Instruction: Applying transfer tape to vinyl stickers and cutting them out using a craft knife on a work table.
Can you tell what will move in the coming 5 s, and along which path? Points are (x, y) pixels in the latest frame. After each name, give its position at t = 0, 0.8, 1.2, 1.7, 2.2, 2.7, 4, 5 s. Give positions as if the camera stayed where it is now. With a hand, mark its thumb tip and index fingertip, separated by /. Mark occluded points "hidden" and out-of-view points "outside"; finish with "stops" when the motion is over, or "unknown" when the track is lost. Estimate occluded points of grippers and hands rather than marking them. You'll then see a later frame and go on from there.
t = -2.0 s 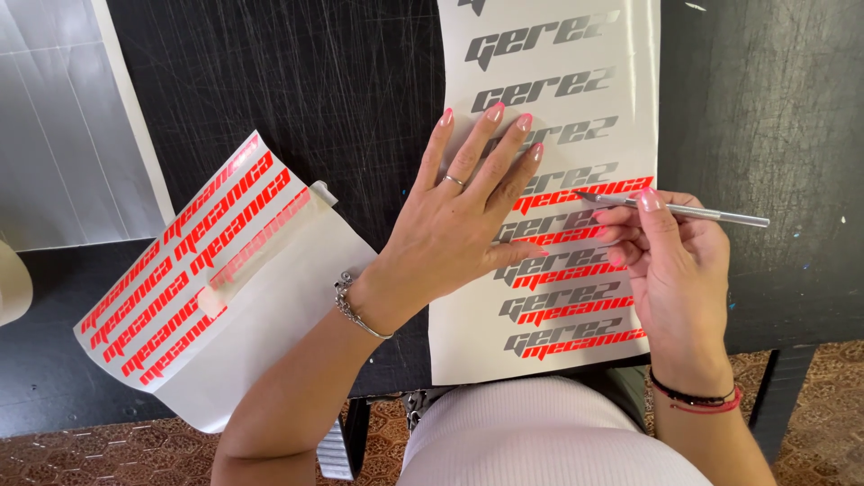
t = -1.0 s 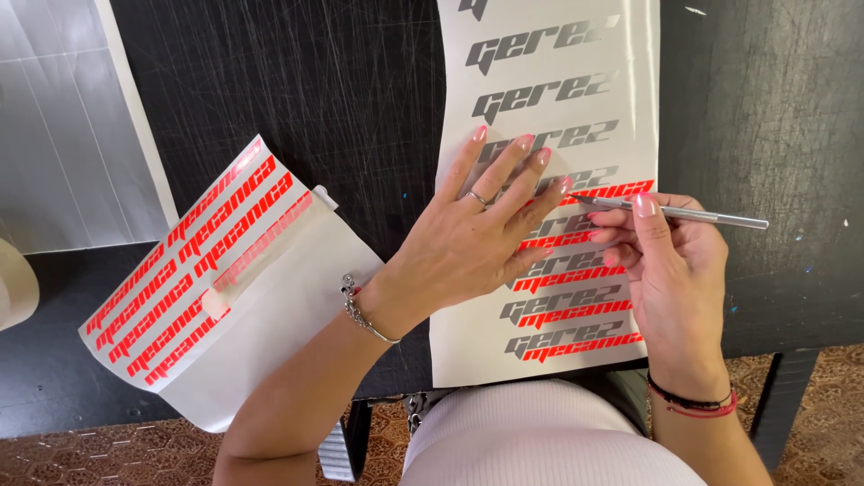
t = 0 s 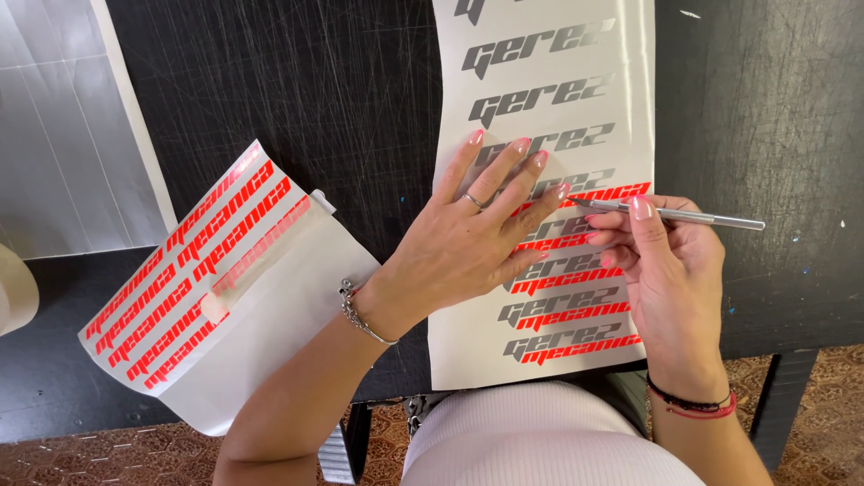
silver craft knife: (667, 213) (828, 198) outside (816, 197) hidden hidden (767, 245) (767, 245)
white backing sheet with red 'mecanica' decals: (225, 286) (225, 286) (225, 286) (252, 295) (300, 258) (307, 245) (301, 255) (301, 255)
strip of translucent transfer tape: (265, 254) (265, 254) (265, 254) (265, 254) (265, 254) (275, 260) (318, 234) (292, 242)
left hand: (553, 251)/(564, 186) (552, 251)/(571, 184) (526, 255)/(524, 192) (324, 327)/(216, 324) (302, 276)/(253, 280) (280, 235)/(278, 251) (275, 243)/(272, 257) (282, 233)/(276, 251)
right hand: (643, 199)/(628, 208) (806, 173)/(771, 218) outside/(850, 160) (819, 205)/(815, 149) (710, 213)/(673, 173) (327, 231)/(326, 227) (483, 110)/(425, 142) (336, 205)/(373, 201)

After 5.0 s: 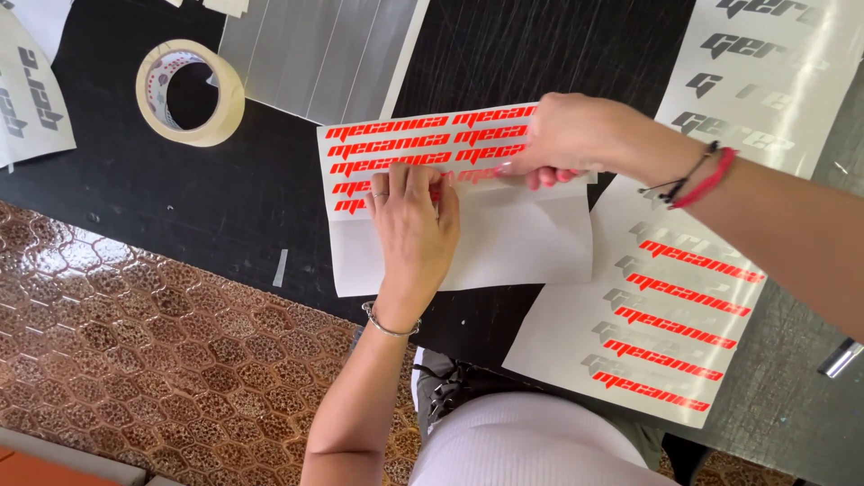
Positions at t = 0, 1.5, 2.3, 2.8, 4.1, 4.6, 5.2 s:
white backing sheet with red 'mecanica' decals: (456, 201) (456, 201) (464, 200) (448, 184) stops
strip of translucent transfer tape: (499, 177) (529, 179) (561, 181) (836, 207) (774, 229) (769, 218) (766, 216)
left hand: (447, 179)/(436, 190) (444, 186)/(446, 200) (456, 188)/(461, 202) (602, 205)/(592, 209) (648, 204)/(635, 207) (631, 198)/(629, 210) (618, 197)/(629, 216)
right hand: (500, 178)/(533, 189) (559, 176)/(581, 194) (593, 173)/(611, 191) (756, 207)/(761, 214) (771, 266)/(775, 298) stops

